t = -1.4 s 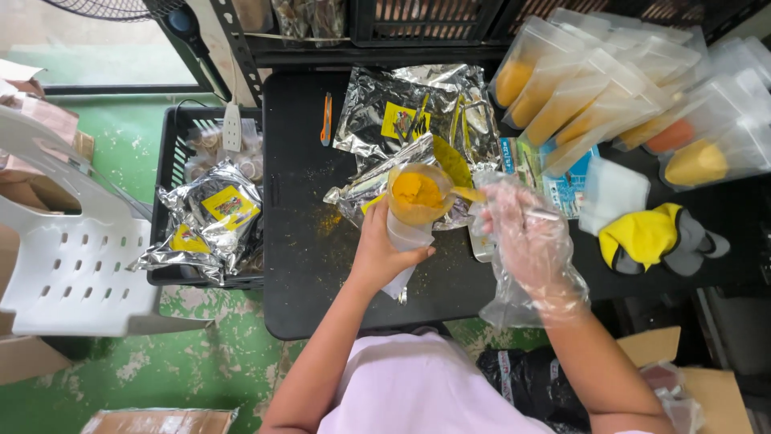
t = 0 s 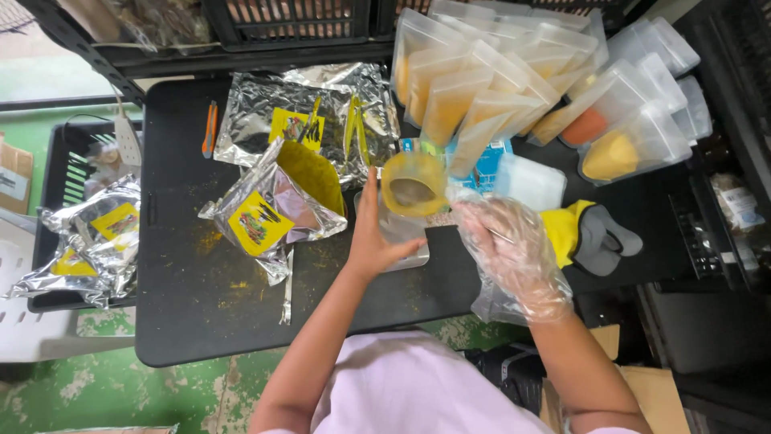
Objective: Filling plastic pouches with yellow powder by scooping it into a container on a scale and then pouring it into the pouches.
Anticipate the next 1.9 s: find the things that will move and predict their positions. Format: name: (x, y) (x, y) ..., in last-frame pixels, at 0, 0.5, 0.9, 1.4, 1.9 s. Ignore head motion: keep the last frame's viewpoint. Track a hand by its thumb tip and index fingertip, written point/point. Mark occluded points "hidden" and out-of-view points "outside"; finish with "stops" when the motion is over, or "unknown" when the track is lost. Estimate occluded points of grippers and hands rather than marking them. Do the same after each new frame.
metal spoon: (464, 212) (460, 187) hidden hidden hidden
open foil bag of yellow powder: (277, 205) (292, 201) (305, 220) (280, 231) (287, 241)
left hand: (424, 238)/(372, 170) (254, 148)/(264, 124) (247, 177)/(250, 169) (198, 217)/(200, 208) (281, 244)/(283, 234)
right hand: (460, 214)/(466, 211) (503, 242)/(498, 222) (320, 210)/(285, 187) (309, 195)/(293, 193) (316, 218)/(308, 212)

